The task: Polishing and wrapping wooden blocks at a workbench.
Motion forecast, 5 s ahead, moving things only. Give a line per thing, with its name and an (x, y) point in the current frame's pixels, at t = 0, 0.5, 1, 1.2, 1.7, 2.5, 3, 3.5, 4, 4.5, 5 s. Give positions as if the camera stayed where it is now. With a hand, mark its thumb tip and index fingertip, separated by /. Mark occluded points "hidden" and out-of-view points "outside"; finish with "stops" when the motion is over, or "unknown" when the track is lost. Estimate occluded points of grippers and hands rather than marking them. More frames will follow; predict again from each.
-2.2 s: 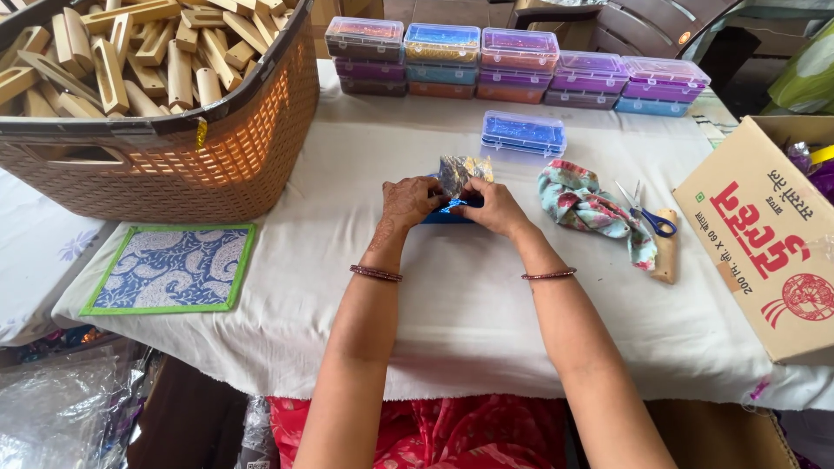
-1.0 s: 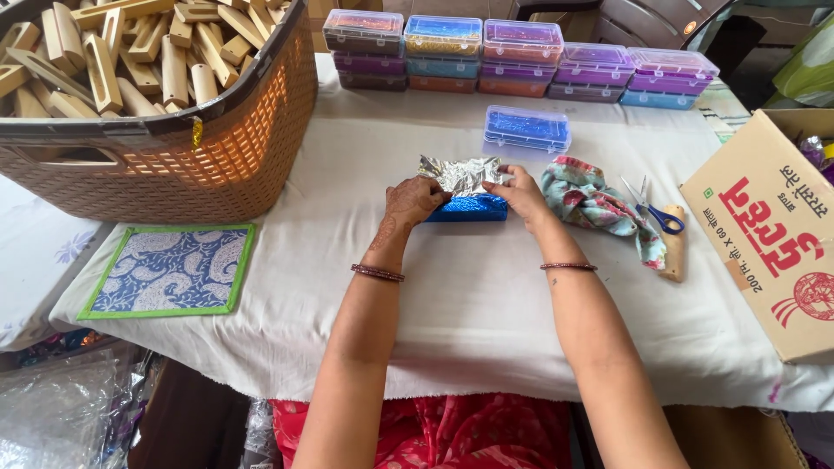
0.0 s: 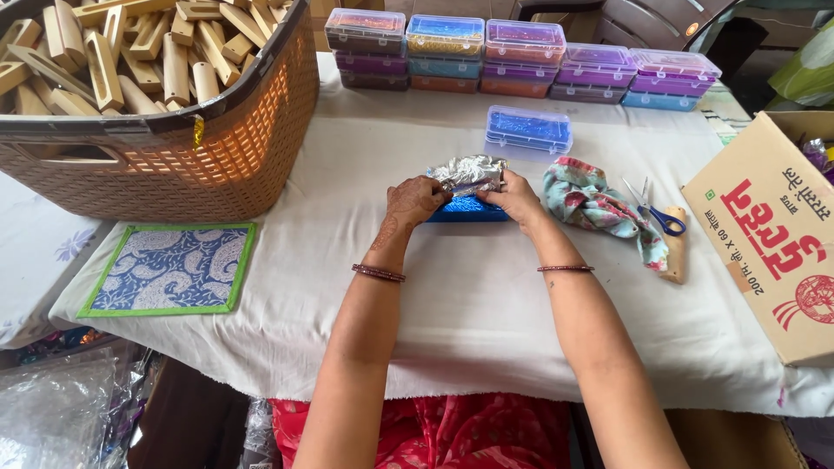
left hand: (452, 197)/(441, 202) (448, 196)/(445, 197) (440, 196)/(446, 196) (441, 197)/(444, 194) (441, 197)/(433, 170) (430, 193)/(443, 186) (433, 200)/(441, 185) (425, 194)/(438, 190) (434, 196)/(439, 191) (431, 206)/(440, 194) (437, 195)/(435, 193)
right hand: (476, 193)/(483, 177) (478, 196)/(479, 191) (476, 200)/(478, 197) (476, 201)/(478, 195) (487, 196)/(482, 189) (494, 199)/(486, 190) (487, 198)/(483, 190) (489, 202)/(490, 197) (487, 217)/(491, 201) (494, 208)/(494, 196) (491, 197)/(491, 194)

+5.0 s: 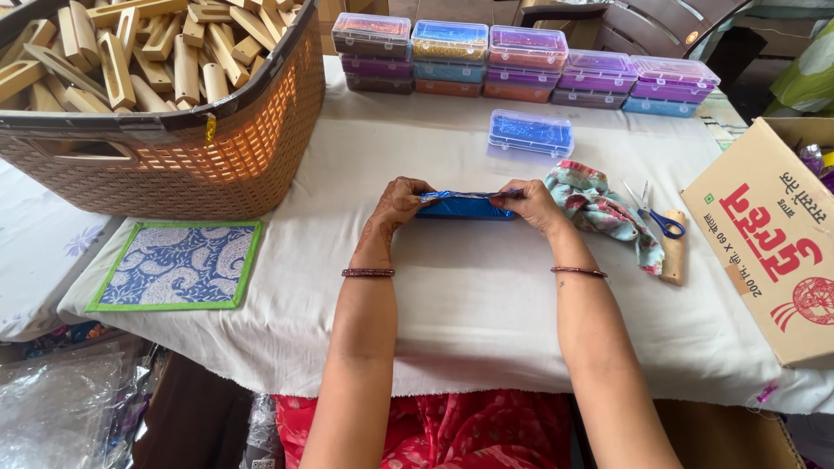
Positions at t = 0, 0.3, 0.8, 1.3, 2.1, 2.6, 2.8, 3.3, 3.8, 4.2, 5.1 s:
left hand: (439, 200)/(436, 198) (432, 197)/(438, 193) (441, 207)/(439, 197) (435, 204)/(440, 195) (451, 213)/(451, 192) (446, 201)/(437, 200) (446, 199)/(439, 197) (439, 199)/(441, 196) (436, 193)/(437, 191) (442, 211)/(433, 194) (453, 207)/(455, 189)
right hand: (492, 202)/(492, 200) (491, 201)/(490, 196) (491, 201)/(489, 194) (487, 222)/(484, 203) (498, 209)/(493, 195) (489, 200)/(489, 199) (490, 200)/(487, 196) (484, 219)/(484, 202) (478, 215)/(480, 200) (480, 208)/(479, 195) (480, 199)/(481, 189)

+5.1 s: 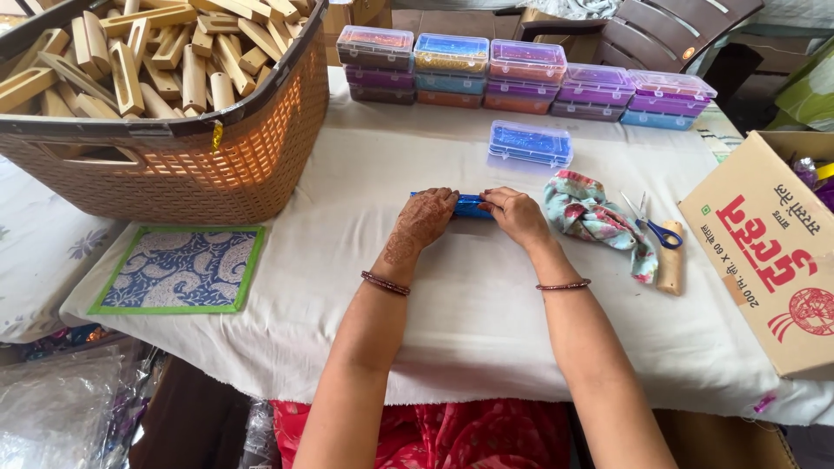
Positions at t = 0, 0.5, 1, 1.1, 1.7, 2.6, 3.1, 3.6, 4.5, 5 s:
shiny blue foil sheets: (463, 206) (461, 212) (426, 203) (411, 201) (385, 201) (400, 192) (416, 182) (444, 158) (446, 154) (443, 142)
clear plastic box with blue foil: (530, 146) (530, 146) (530, 146) (530, 146) (518, 149) (485, 181) (485, 181) (481, 185) (485, 168) (484, 166)
left hand: (452, 214)/(455, 196) (446, 207)/(451, 202) (445, 209)/(451, 200) (445, 210)/(450, 203) (445, 213)/(449, 206) (462, 224)/(460, 210) (479, 206)/(460, 171) (457, 189)/(456, 162) (442, 143)/(448, 146) (468, 154)/(461, 152)
right hand: (480, 207)/(480, 196) (483, 206)/(498, 202) (535, 189)/(525, 170) (521, 191)/(513, 167) (510, 168)/(502, 154) (478, 212)/(467, 187) (493, 214)/(491, 189) (509, 195)/(516, 169) (498, 194)/(497, 169) (505, 187)/(502, 164)

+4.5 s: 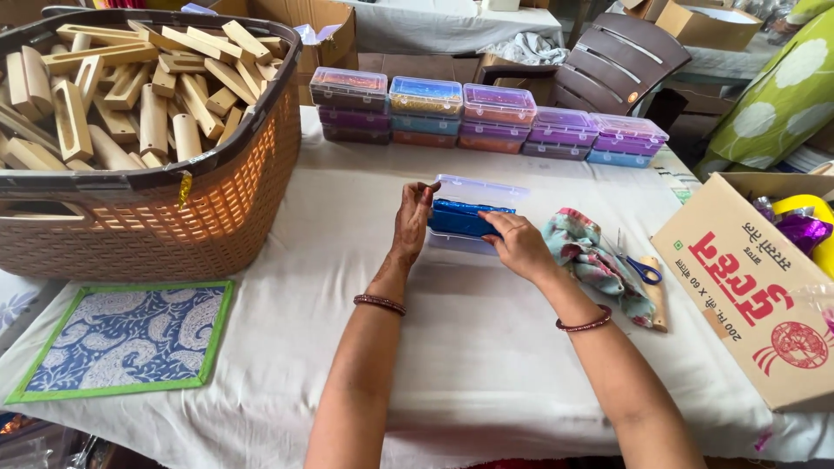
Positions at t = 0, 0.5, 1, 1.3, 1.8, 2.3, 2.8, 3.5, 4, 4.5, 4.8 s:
shiny blue foil sheets: (468, 219) (471, 214) (472, 212) (474, 216) (472, 219) (478, 219) (472, 222) (511, 171) (548, 181) stops
clear plastic box with blue foil: (474, 214) (477, 215) (478, 214) (481, 218) (479, 216) (480, 217) (480, 219) (511, 171) (547, 180) stops
left hand: (426, 187)/(431, 189) (452, 198)/(444, 195) (455, 214)/(450, 204) (452, 214)/(450, 206) (449, 221)/(446, 215) (451, 220)/(446, 216) (427, 216)/(425, 212) (458, 255)/(441, 214) (449, 244)/(435, 212) (274, 106)/(259, 82) (235, 143)/(225, 124)
right hand: (483, 236)/(481, 211) (489, 228)/(484, 206) (487, 229)/(483, 208) (485, 230)/(482, 212) (483, 234)/(484, 224) (487, 235)/(508, 237) (480, 245)/(481, 212) (512, 197)/(505, 185) (535, 203)/(544, 186) (560, 265)/(560, 261) (574, 257)/(573, 259)

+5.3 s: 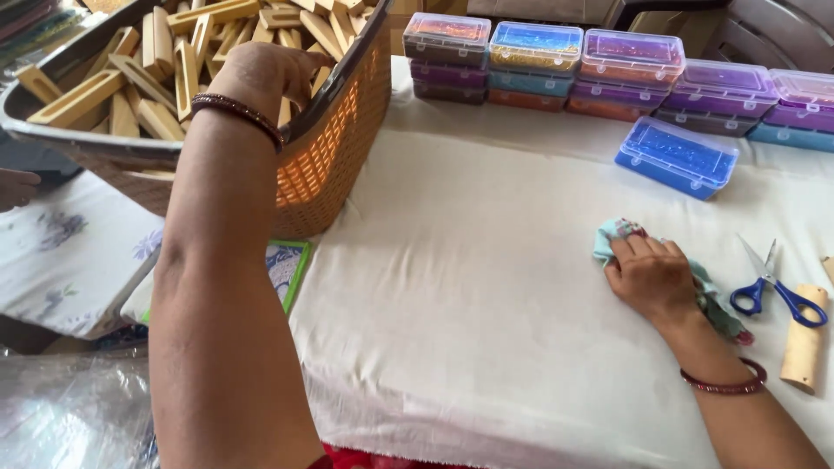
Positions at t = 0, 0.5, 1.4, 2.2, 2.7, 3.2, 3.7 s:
light blue floral cloth: (655, 267) (640, 277) stops
left hand: (309, 117)/(324, 60) (319, 131)/(338, 95) (328, 134)/(324, 132) (292, 119)/(311, 107) (336, 118)/(332, 113) (331, 124)/(333, 112) (344, 97)/(346, 92)
right hand: (612, 261)/(617, 253) (610, 277)/(615, 260) (610, 284)/(615, 264) stops

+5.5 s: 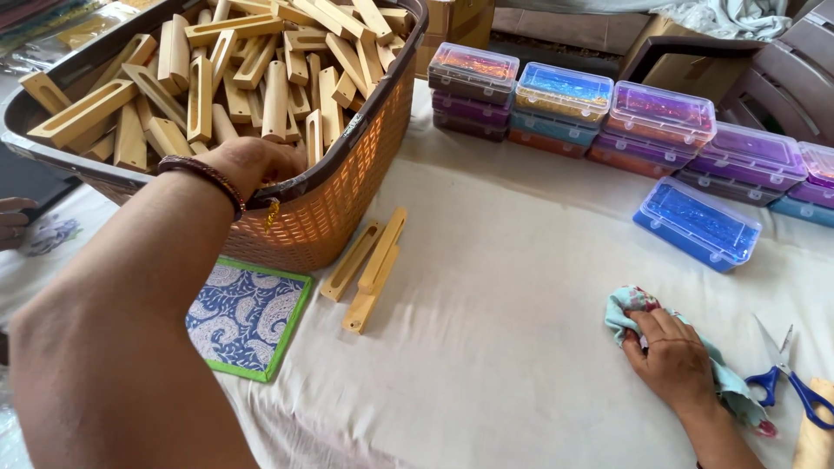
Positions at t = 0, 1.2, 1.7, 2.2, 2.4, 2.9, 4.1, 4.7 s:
light blue floral cloth: (665, 336) (646, 319) (645, 315) (652, 319) (651, 319) (657, 291) (588, 251) (555, 266)
pair of slotted wooden blocks: hidden (289, 65) (276, 82) (264, 99) (269, 89) hidden (537, 241) (556, 244)
left hand: (266, 137)/(290, 150) (279, 85)/(257, 47) (231, 124)/(235, 101) (251, 125)/(248, 95) (262, 110)/(245, 65) (359, 80)/(399, 24) (532, 244)/(528, 225) (513, 285)/(509, 193)
right hand: (628, 335)/(634, 314) (617, 325)/(623, 302) (617, 327)/(626, 303) (622, 325)/(628, 303) (621, 326)/(626, 303) (628, 289)/(633, 269) (588, 251)/(589, 232) (514, 274)/(508, 249)

